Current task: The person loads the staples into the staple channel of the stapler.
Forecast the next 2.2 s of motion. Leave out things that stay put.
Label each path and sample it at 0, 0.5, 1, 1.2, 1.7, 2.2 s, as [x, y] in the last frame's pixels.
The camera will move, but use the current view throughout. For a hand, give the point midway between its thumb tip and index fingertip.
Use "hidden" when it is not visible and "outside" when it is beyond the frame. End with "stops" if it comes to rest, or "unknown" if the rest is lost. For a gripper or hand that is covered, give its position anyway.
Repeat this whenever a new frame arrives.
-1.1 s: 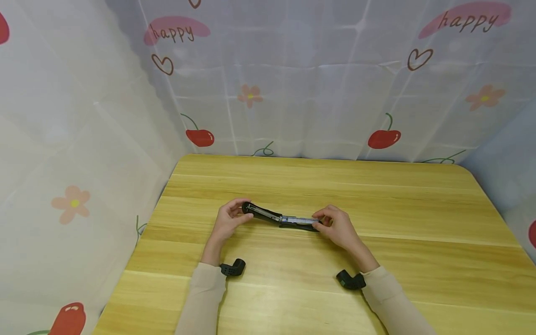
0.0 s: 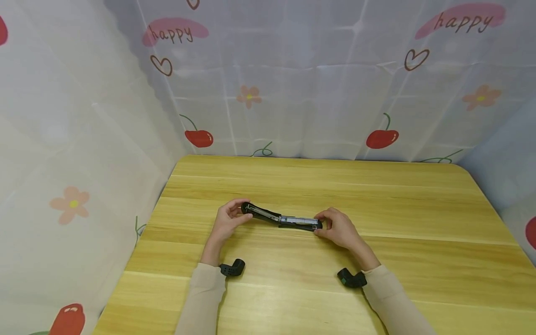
black stapler: [282, 220] [283, 220] [287, 219] [290, 219] [296, 218] [306, 218]
left hand: [253, 208] [255, 207] [267, 202] [273, 201] [294, 203] [315, 212]

